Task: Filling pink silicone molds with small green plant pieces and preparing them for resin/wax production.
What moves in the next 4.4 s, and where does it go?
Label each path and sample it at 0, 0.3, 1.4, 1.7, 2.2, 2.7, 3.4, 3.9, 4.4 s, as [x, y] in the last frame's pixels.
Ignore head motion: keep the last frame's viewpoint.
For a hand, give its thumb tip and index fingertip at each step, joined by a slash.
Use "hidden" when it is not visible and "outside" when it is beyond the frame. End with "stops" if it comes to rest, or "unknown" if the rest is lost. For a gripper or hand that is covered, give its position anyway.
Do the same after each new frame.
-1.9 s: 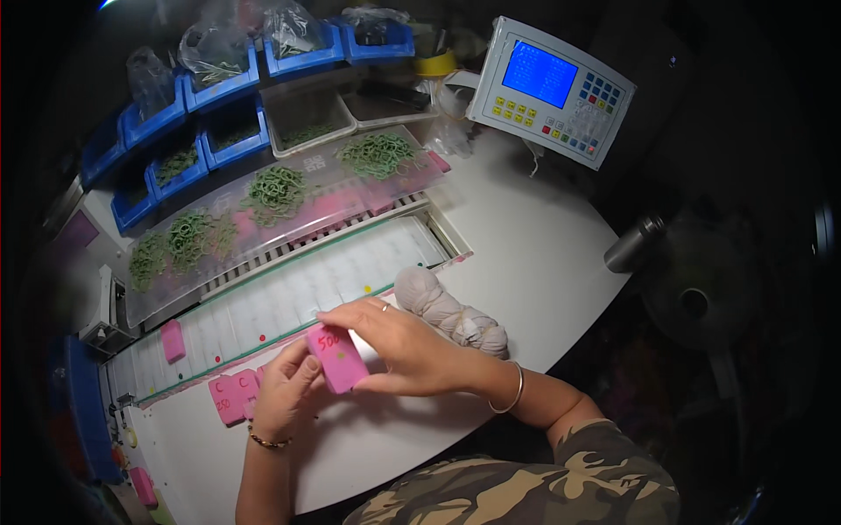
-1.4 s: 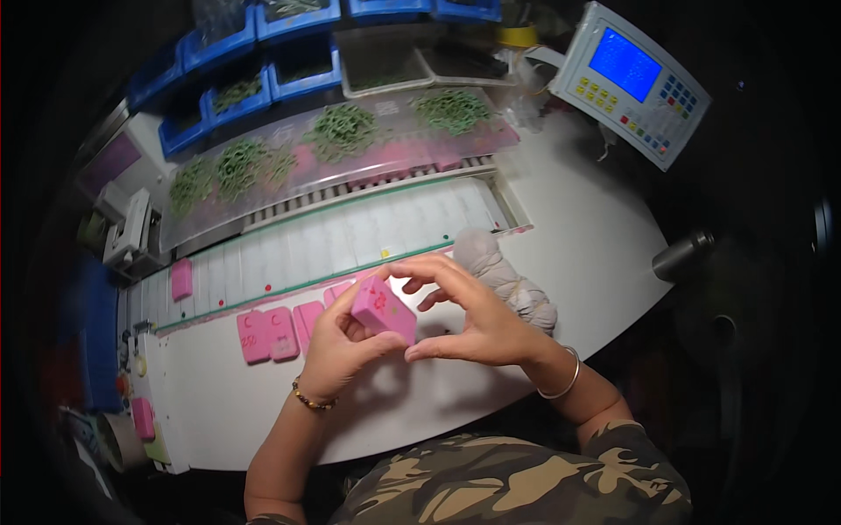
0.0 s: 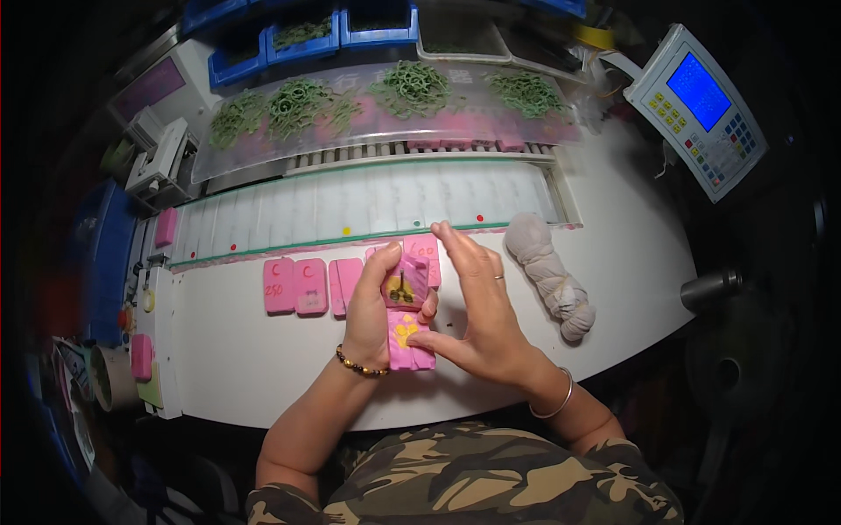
pink silicone mold marked 500: [409, 312] [413, 320] [418, 362] [419, 362] [432, 350] [412, 371] [414, 362] [410, 359] [411, 355]
small green wax piece: [403, 287] [406, 303] [439, 287] [439, 291] [449, 300] [435, 291] [439, 297] [435, 288] [430, 286]
left hand: [390, 245]/[418, 264] [394, 259]/[411, 270] [439, 302]/[451, 301] [440, 311]/[446, 307] [433, 311]/[437, 300] [439, 308]/[447, 306] [433, 309]/[438, 300] [429, 305]/[434, 299] [426, 301]/[429, 294]
right hand: [420, 329]/[441, 232] [414, 318]/[424, 248] [464, 330]/[457, 320] [464, 331]/[456, 320] [460, 311]/[462, 300] [463, 286]/[443, 278] [452, 313]/[433, 292] [446, 318]/[430, 279] [441, 327]/[426, 272]

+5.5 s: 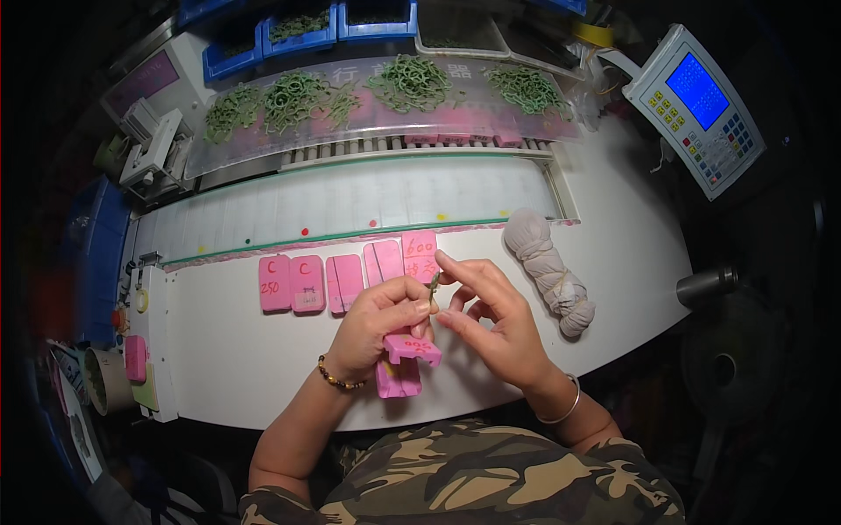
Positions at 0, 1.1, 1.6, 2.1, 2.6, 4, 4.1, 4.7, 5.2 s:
pink silicone mold marked 500: [405, 364] [400, 361] [412, 357] [397, 352] [376, 289] [374, 290] [384, 296] [401, 334] [376, 301]
small green wax piece: [434, 286] [431, 287] [436, 282] [479, 27] hidden hidden hidden hidden hidden
tied cloth powder pouch: [549, 272] [549, 272] [549, 272] [549, 272] [549, 272] [516, 263] [513, 273] [434, 288] [440, 267]
left hand: [423, 301]/[429, 310] [419, 301]/[422, 309] [428, 302]/[422, 308] [413, 285]/[417, 293] [342, 234]/[383, 247] [350, 233]/[393, 244] [361, 239]/[404, 250] [369, 250]/[415, 267] [344, 259]/[384, 254]
right hand: [446, 318]/[440, 255] [441, 304]/[434, 256] [435, 297]/[428, 265] [507, 28]/[490, 37] [430, 337]/[409, 301] [520, 300]/[528, 231] [518, 302]/[525, 228] [484, 301]/[438, 266] [478, 301]/[444, 243]

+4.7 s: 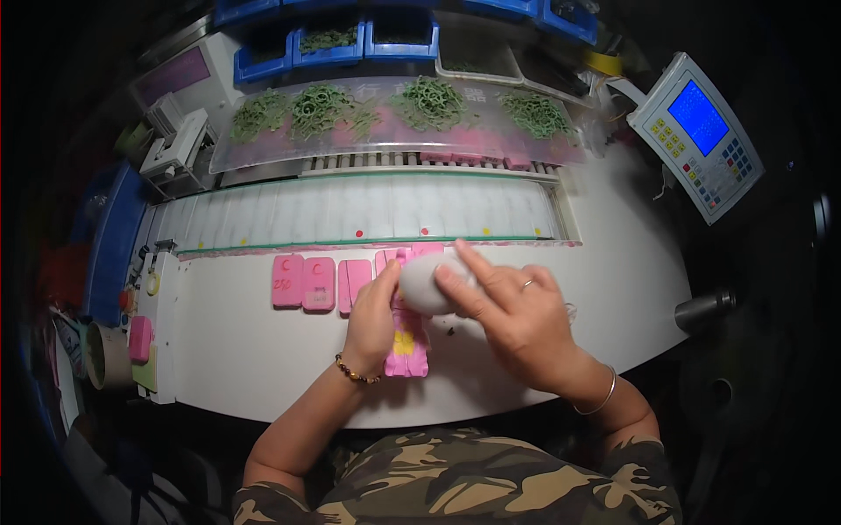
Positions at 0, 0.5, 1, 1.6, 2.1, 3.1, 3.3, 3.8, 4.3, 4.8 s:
pink silicone mold marked 500: [406, 331] [381, 299] [294, 264] [411, 282] [382, 293] [240, 189] stops
tied cloth powder pouch: [440, 285] [448, 261] [501, 276] [538, 294] stops
pink silicone mold marked 600: [428, 249] [428, 249] [428, 249] [428, 249] [428, 249] [439, 265] [430, 275] [397, 278] stops
left hand: [381, 253]/[423, 272] [357, 260]/[394, 259] [259, 261]/[305, 244] [399, 292]/[415, 277] [402, 312]/[410, 283] [380, 258]/[371, 231] [388, 265]/[386, 243] [356, 261]/[355, 244] [358, 281]/[356, 266] [456, 224]/[454, 183]
right hand: [485, 305]/[444, 268] [480, 303]/[451, 245] [522, 298]/[503, 253] [428, 303]/[433, 280] [441, 285]/[446, 258] [445, 292]/[443, 224] [437, 292]/[430, 233] [457, 274]/[449, 224] [559, 166]/[578, 148] [531, 160]/[548, 137]

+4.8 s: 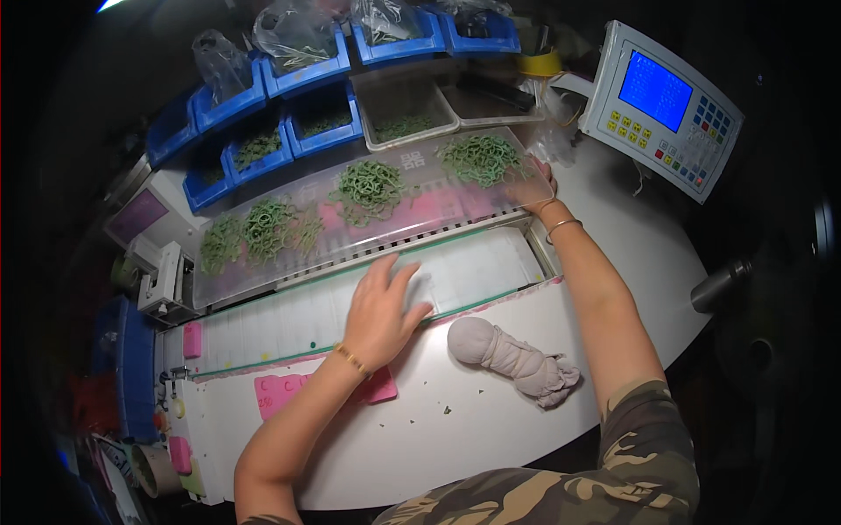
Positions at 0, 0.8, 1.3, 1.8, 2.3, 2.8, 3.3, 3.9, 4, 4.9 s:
pink silicone mold marked 300: hidden hidden [440, 243] [423, 354] [425, 377] [427, 260] [410, 229] hidden hidden hidden
left hand: [424, 307]/[411, 267] [477, 208]/[453, 197] [451, 260]/[434, 215] [441, 384]/[403, 303] [451, 417]/[401, 336] [431, 395]/[388, 333] [425, 394]/[398, 345] [414, 384]/[399, 355] [411, 381]/[398, 354] [441, 415]/[437, 391]
right hand: [497, 195]/[507, 163] [502, 200]/[504, 169] [506, 199]/[514, 167] [474, 320]/[460, 292] [428, 410]/[419, 342] [437, 252]/[431, 245] [416, 202]/[421, 191] [347, 241]/[353, 205] [338, 236]/[340, 204] [390, 276]/[391, 234]

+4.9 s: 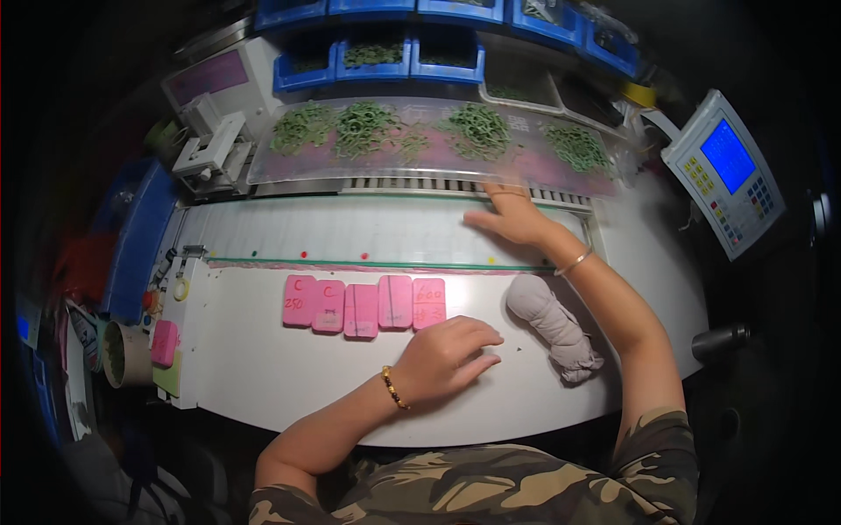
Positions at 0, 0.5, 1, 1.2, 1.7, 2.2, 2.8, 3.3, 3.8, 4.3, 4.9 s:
tied cloth powder pouch: [553, 325] [553, 325] [553, 325] [553, 325] [553, 325] [553, 325] [553, 325] [553, 325] [529, 355] [597, 309] [603, 323]
row of pink silicone molds: hidden hidden [563, 176] [563, 176] [555, 179] [562, 183] [592, 263] [562, 299] [548, 299] stops
left hand: [488, 359]/[494, 334] [431, 336]/[446, 276] [425, 339]/[442, 277] [424, 340]/[439, 277] [513, 229]/[510, 193] [539, 186]/[527, 164] [562, 283]/[568, 232] [518, 305]/[525, 248] [388, 249]/[376, 206] [312, 264]/[300, 234] [310, 212]/[295, 189]
right hand: [468, 218]/[477, 182] [507, 345]/[506, 298] [591, 247]/[599, 228] [592, 218]/[614, 196] [573, 199]/[605, 173] [591, 190]/[601, 174] [639, 260]/[633, 260] [612, 294]/[620, 277] [525, 377]/[520, 335] [583, 325]/[609, 283] [505, 328]/[514, 288]

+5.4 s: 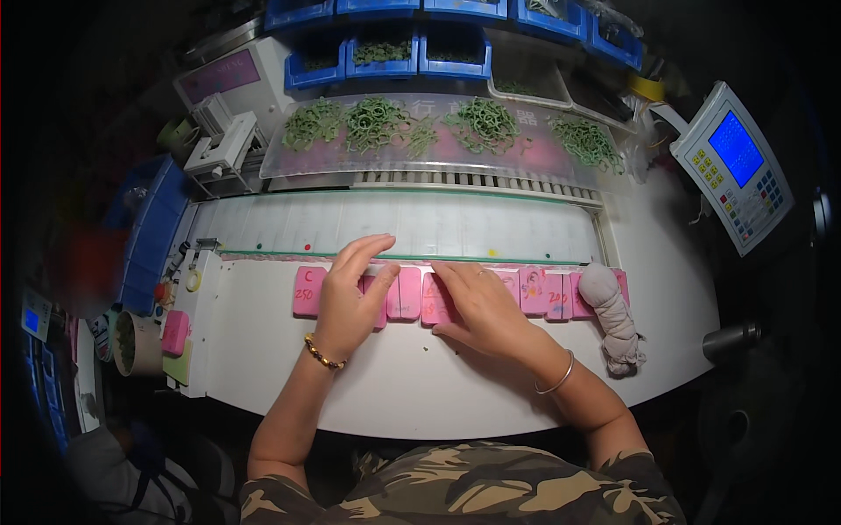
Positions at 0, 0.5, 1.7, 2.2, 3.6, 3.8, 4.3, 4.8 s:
pink silicone mold marked 600: [438, 299] [474, 301] [447, 324] [449, 335] [453, 350] [457, 350] [460, 343] [469, 352]
small green wax piece: hidden hidden [454, 307] [454, 314] [493, 306] [486, 309] [495, 291] [503, 282]
left hand: [391, 269]/[391, 241] [479, 319]/[482, 273] [433, 283]/[427, 294] [449, 294]/[429, 306] [472, 298]/[473, 292] [477, 305]/[475, 301] [462, 285]/[463, 287] [463, 288]/[468, 292]
right hand: [442, 330]/[440, 264] [472, 346]/[491, 267] [476, 327]/[473, 309] [478, 328]/[471, 309] [509, 299]/[517, 274] [496, 306]/[506, 281] [496, 295]/[501, 278] [515, 276]/[515, 262]

